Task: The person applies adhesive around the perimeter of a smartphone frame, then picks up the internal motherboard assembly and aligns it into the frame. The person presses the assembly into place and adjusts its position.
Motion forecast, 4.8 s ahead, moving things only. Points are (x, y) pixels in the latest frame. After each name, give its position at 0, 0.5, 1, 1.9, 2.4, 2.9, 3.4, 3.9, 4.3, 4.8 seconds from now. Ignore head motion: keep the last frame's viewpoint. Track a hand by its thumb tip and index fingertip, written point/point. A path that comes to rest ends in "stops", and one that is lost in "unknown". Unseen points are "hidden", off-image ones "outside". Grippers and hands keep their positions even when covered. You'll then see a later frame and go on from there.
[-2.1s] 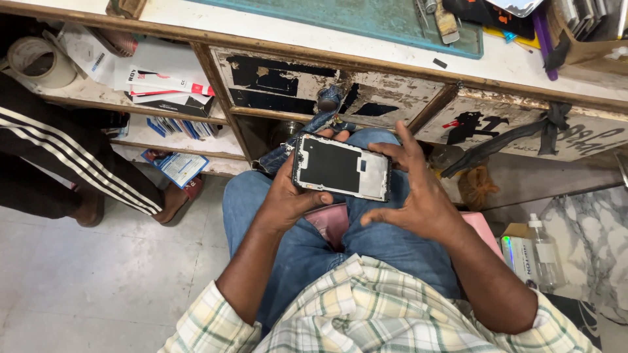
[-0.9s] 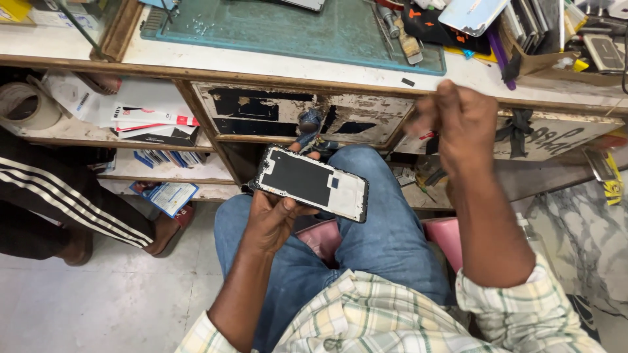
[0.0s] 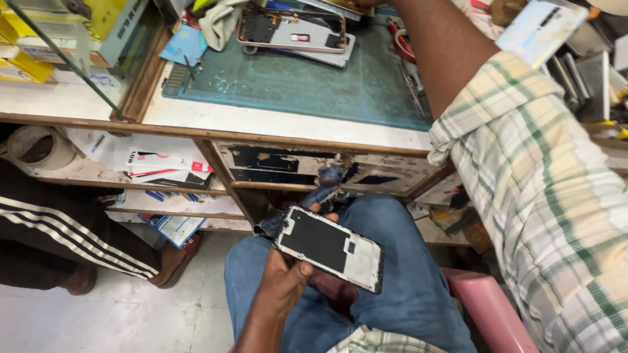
smartphone frame with motherboard: (330, 249) (331, 250) (331, 248) (318, 249) (325, 262) (329, 260) (333, 265) (341, 264) (340, 265) (344, 268)
phone display panel with yellow backing: (345, 5) (392, 2) outside (449, 224) (452, 231) (411, 253) (384, 261) (364, 260) (357, 261) (362, 263)
left hand: (311, 266)/(314, 210) (313, 264)/(317, 209) (309, 262)/(317, 205) (295, 266)/(301, 205) (307, 280)/(309, 216) (321, 286)/(314, 218) (327, 291)/(323, 221) (340, 275)/(334, 231) (338, 270)/(336, 239) (337, 269)/(337, 234)

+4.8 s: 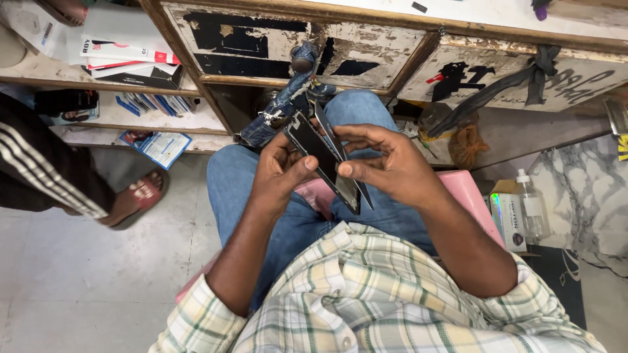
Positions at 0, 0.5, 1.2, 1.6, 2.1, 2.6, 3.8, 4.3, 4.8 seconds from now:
smartphone frame with motherboard: (321, 162) (318, 160) (319, 166) (320, 166) (321, 167) (323, 166) (324, 169) (314, 160) (296, 147)
phone display panel with yellow backing: (339, 154) (340, 155) (329, 159) (327, 159) (328, 159) (327, 158) (329, 164) (317, 155) (297, 142)
left hand: (312, 160)/(313, 129) (307, 155)/(310, 125) (316, 158)/(312, 132) (318, 158)/(314, 133) (319, 159)/(315, 128) (320, 162)/(316, 127) (322, 159)/(315, 130) (301, 140)/(305, 128) (264, 128)/(288, 125)
right hand: (343, 171)/(337, 133) (343, 173)/(337, 139) (328, 180)/(327, 137) (327, 180)/(328, 136) (326, 181)/(327, 137) (325, 181)/(326, 135) (328, 182)/(323, 145) (355, 154)/(324, 140) (342, 173)/(327, 140)

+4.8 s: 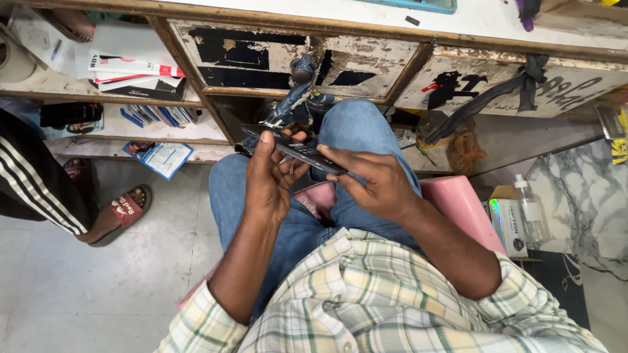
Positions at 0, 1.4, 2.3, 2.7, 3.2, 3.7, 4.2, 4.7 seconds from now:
smartphone frame with motherboard: (294, 154) (291, 157) (313, 158) (314, 151) (314, 150) stops
phone display panel with yellow backing: (295, 149) (293, 150) (312, 153) hidden hidden hidden hidden hidden
left hand: (263, 135)/(286, 132) (268, 141)/(284, 121) (276, 147)/(265, 138) (274, 146)/(264, 138) (276, 139)/(269, 137) (277, 138)/(273, 134) (276, 140)/(275, 130) (273, 139)/(280, 132)
right hand: (339, 178)/(324, 146) (355, 175)/(325, 156) (354, 170)/(346, 150) (352, 169)/(346, 149) (355, 166)/(352, 164) (354, 162)/(348, 158) (354, 159)/(347, 155) (356, 156)/(349, 154)

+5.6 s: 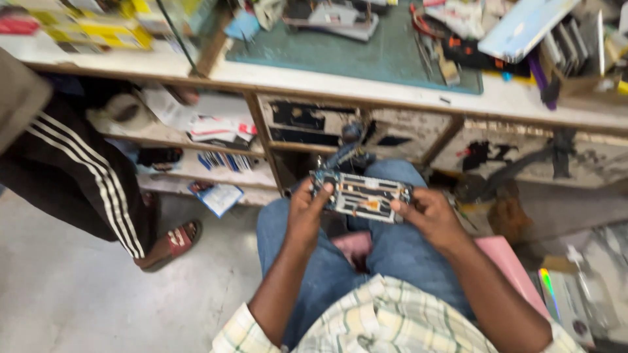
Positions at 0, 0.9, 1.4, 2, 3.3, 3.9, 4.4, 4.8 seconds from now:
smartphone frame with motherboard: (362, 195) (362, 199) (364, 203) (369, 210) (369, 216) (366, 212) (368, 213) (371, 213)
left hand: (329, 186)/(333, 180) (331, 186)/(334, 183) (332, 189)/(336, 188) (343, 193)/(344, 190) (342, 193)/(346, 181) (341, 196)/(355, 195) (347, 197)/(360, 196) (350, 199)/(362, 200)
right hand: (394, 207)/(390, 207) (412, 191)/(410, 175) (420, 211)/(411, 162) (397, 222)/(385, 196) (373, 228)/(369, 214) (370, 216)/(372, 200) (368, 208)/(370, 204) (369, 204)/(371, 201)

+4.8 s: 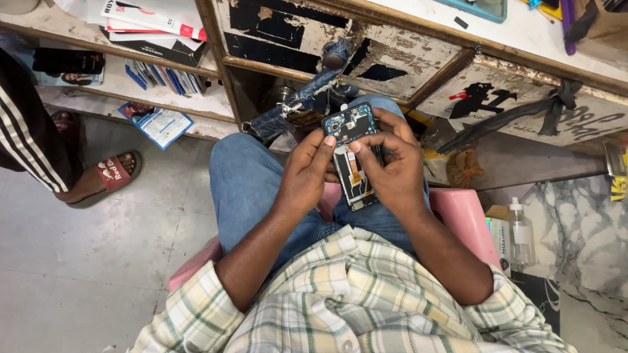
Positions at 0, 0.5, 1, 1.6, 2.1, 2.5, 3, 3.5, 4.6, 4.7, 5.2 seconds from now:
smartphone frame with motherboard: (354, 157) (354, 158) (357, 158) (356, 157) (355, 154) (356, 154) (357, 150) (361, 148) (364, 147) stops
left hand: (330, 139)/(345, 140) (329, 137)/(343, 137) (334, 140)/(347, 135) (346, 151)/(349, 137) (340, 151)/(345, 137) (346, 153)/(347, 142) (344, 147)/(347, 137) (347, 148)/(349, 140) (352, 152)/(352, 138) stops

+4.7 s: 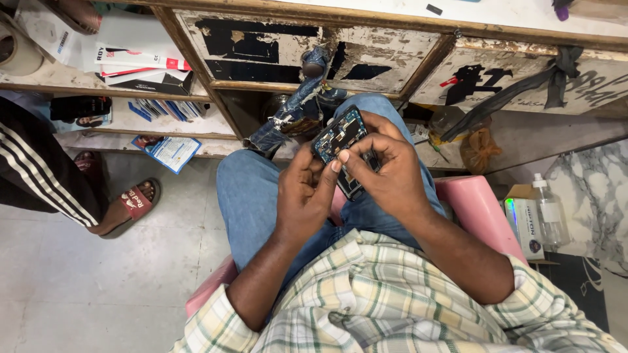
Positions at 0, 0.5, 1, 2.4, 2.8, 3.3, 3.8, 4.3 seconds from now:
smartphone frame with motherboard: (350, 153) (351, 151) (352, 151) (347, 167) (345, 168) (341, 161) (344, 163) (347, 165)
left hand: (338, 163)/(336, 147) (338, 162)/(336, 146) (339, 163)/(336, 153) (336, 164)/(337, 157) (330, 161)/(334, 147) stops
right hand: (344, 157)/(348, 156) (344, 155)/(348, 155) (345, 156)/(351, 158) (340, 160)/(344, 142) (340, 163)/(343, 137) (339, 172)/(343, 146) (340, 168)/(340, 145) (344, 168)/(340, 144)

